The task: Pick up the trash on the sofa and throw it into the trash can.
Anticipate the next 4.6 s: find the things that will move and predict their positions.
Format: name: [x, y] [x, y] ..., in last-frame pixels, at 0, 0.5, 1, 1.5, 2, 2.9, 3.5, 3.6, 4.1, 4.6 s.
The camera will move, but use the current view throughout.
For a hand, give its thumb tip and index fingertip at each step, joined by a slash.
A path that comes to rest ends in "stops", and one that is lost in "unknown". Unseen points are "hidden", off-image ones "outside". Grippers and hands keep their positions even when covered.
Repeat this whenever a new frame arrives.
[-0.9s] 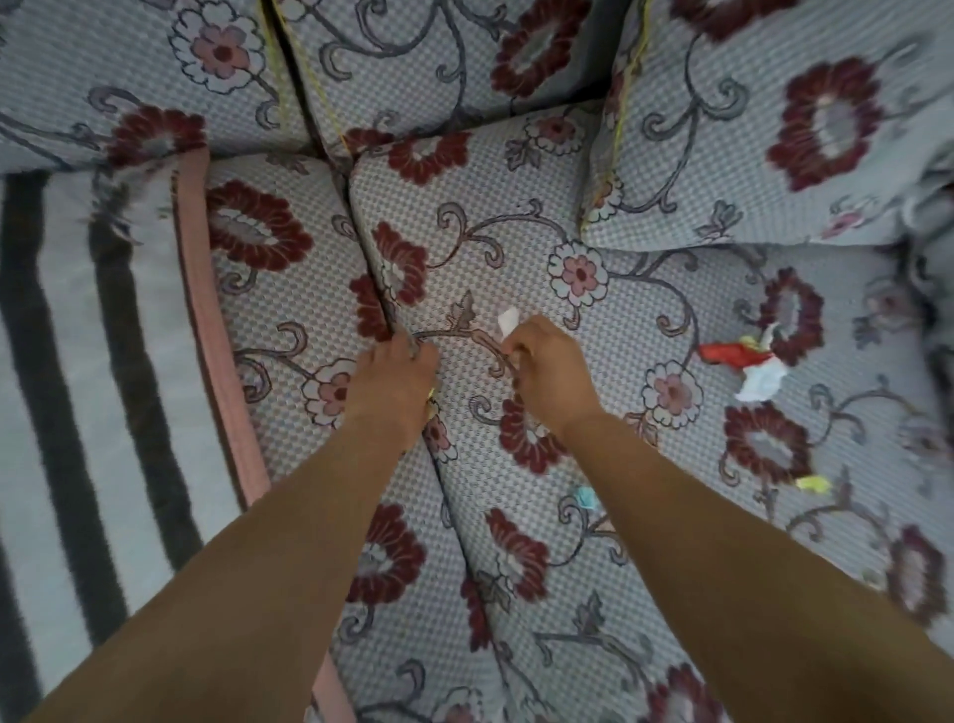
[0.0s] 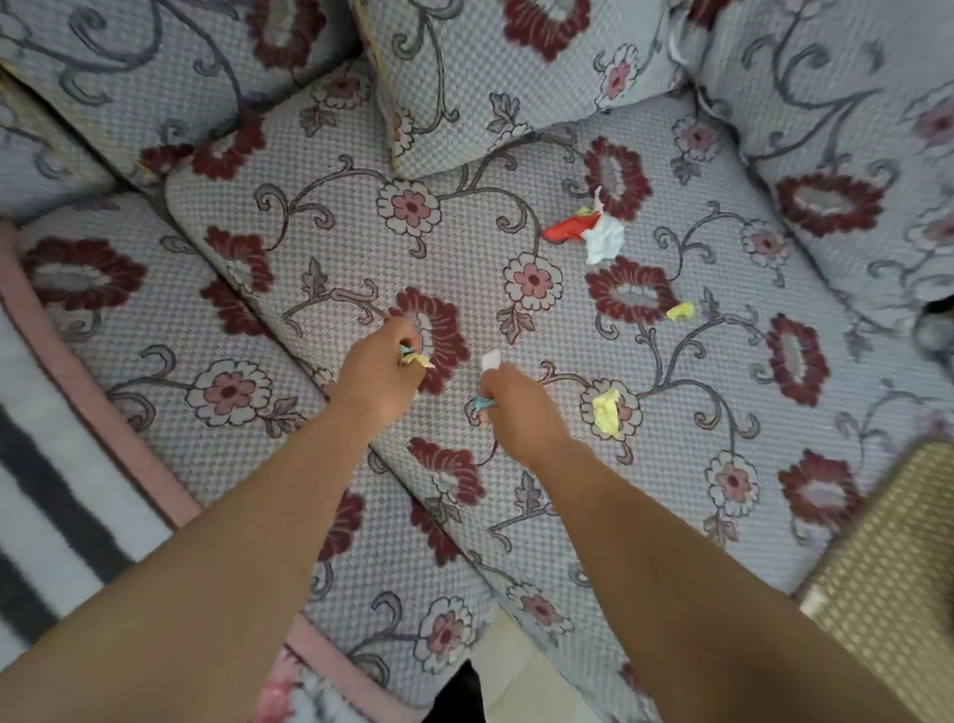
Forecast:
red wrapper: [568, 228] [568, 228] [572, 226] [562, 242] [489, 229] [317, 248] outside outside hidden outside
crumpled white tissue: [604, 237] [604, 237] [604, 237] [604, 237] [580, 227] [397, 261] outside outside outside outside
small white paper scrap: [490, 359] [647, 346] [670, 309] [677, 275] hidden hidden hidden hidden hidden hidden
small blue scrap: [483, 402] [630, 381] hidden hidden hidden hidden hidden hidden hidden hidden
crumpled pale yellow paper: [605, 413] [605, 413] [640, 359] hidden hidden hidden hidden hidden hidden hidden
bunch of yellow and green scraps: [414, 356] [521, 326] [565, 258] [555, 242] [494, 248] [312, 265] outside outside hidden outside
left hand: [415, 360]/[421, 352] [517, 327]/[530, 332] [566, 269]/[571, 257] [557, 242]/[557, 221] [511, 227]/[488, 239] [320, 241]/[321, 270] outside outside unknown
right hand: [495, 399]/[486, 390] [639, 389]/[622, 364] [667, 342]/[649, 319] [668, 310]/[656, 290] [557, 239]/[583, 198] [380, 211]/[385, 217] outside outside unknown

